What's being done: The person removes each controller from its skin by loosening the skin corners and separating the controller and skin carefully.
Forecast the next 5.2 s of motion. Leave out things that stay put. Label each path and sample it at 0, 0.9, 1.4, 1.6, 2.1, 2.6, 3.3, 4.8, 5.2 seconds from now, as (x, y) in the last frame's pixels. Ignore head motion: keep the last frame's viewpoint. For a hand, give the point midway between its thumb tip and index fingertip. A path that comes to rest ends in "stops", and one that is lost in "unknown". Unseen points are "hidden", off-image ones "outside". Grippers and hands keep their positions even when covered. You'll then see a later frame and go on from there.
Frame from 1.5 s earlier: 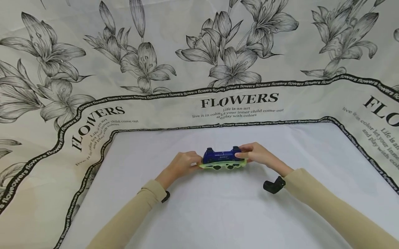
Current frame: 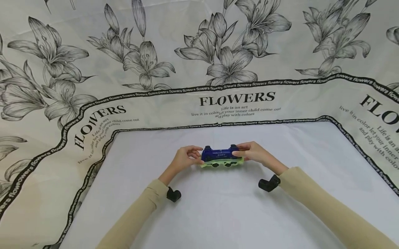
left hand: (210, 155) (210, 156) (213, 153) (214, 149) (214, 148) stops
right hand: (240, 148) (240, 149) (239, 148) (239, 148) (240, 147) (240, 147) (240, 146) (237, 155) (235, 156)

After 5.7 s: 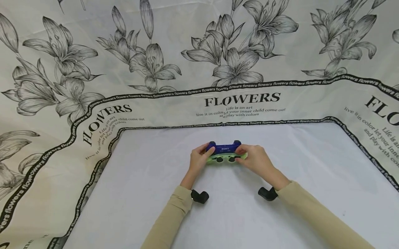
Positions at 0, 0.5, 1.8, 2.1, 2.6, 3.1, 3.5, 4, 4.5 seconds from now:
right hand: (241, 157) (238, 158) (238, 156) (239, 158) (239, 161) (239, 161) (240, 162) (241, 165) (242, 166)

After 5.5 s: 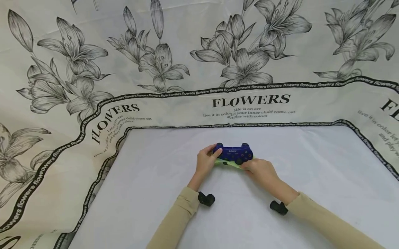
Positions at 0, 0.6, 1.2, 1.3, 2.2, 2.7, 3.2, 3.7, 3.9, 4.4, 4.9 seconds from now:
light green silicone controller skin: (231, 164) (231, 164) (229, 163) (227, 163) (222, 163) stops
right hand: (249, 169) (249, 167) (236, 163) (234, 163) (233, 162) (233, 161) (234, 160) (234, 162) (234, 164) stops

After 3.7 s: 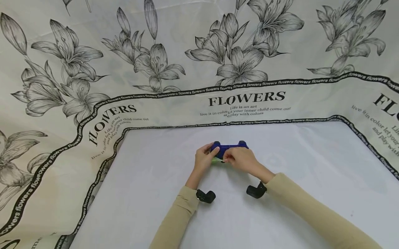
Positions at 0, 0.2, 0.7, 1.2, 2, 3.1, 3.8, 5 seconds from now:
light green silicone controller skin: (219, 160) (219, 161) (219, 162) (219, 162) (228, 163) (230, 164) stops
left hand: (222, 145) (222, 146) (222, 145) (222, 145) (222, 146) (222, 148) (221, 150) (217, 157)
right hand: (232, 160) (231, 162) (230, 164) (231, 164) (238, 147) (256, 155) (255, 158) (256, 160)

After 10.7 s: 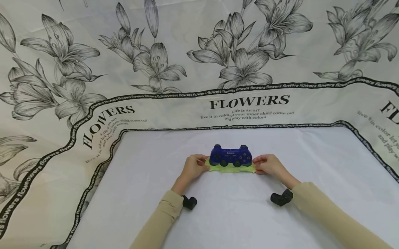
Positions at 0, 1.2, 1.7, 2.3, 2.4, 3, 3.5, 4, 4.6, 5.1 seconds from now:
blue game controller: (231, 156) (231, 152) (230, 151) (230, 152) (229, 152) (227, 155) (225, 155) (224, 155) (224, 152) (224, 151)
light green silicone controller skin: (231, 169) (231, 166) (230, 166) (230, 166) (229, 165) (227, 167) (224, 167) (224, 168) (224, 160) (225, 159)
right hand: (259, 165) (257, 161) (258, 161) (258, 161) (258, 161) (254, 164) (251, 163) (250, 169) (250, 161) (250, 159)

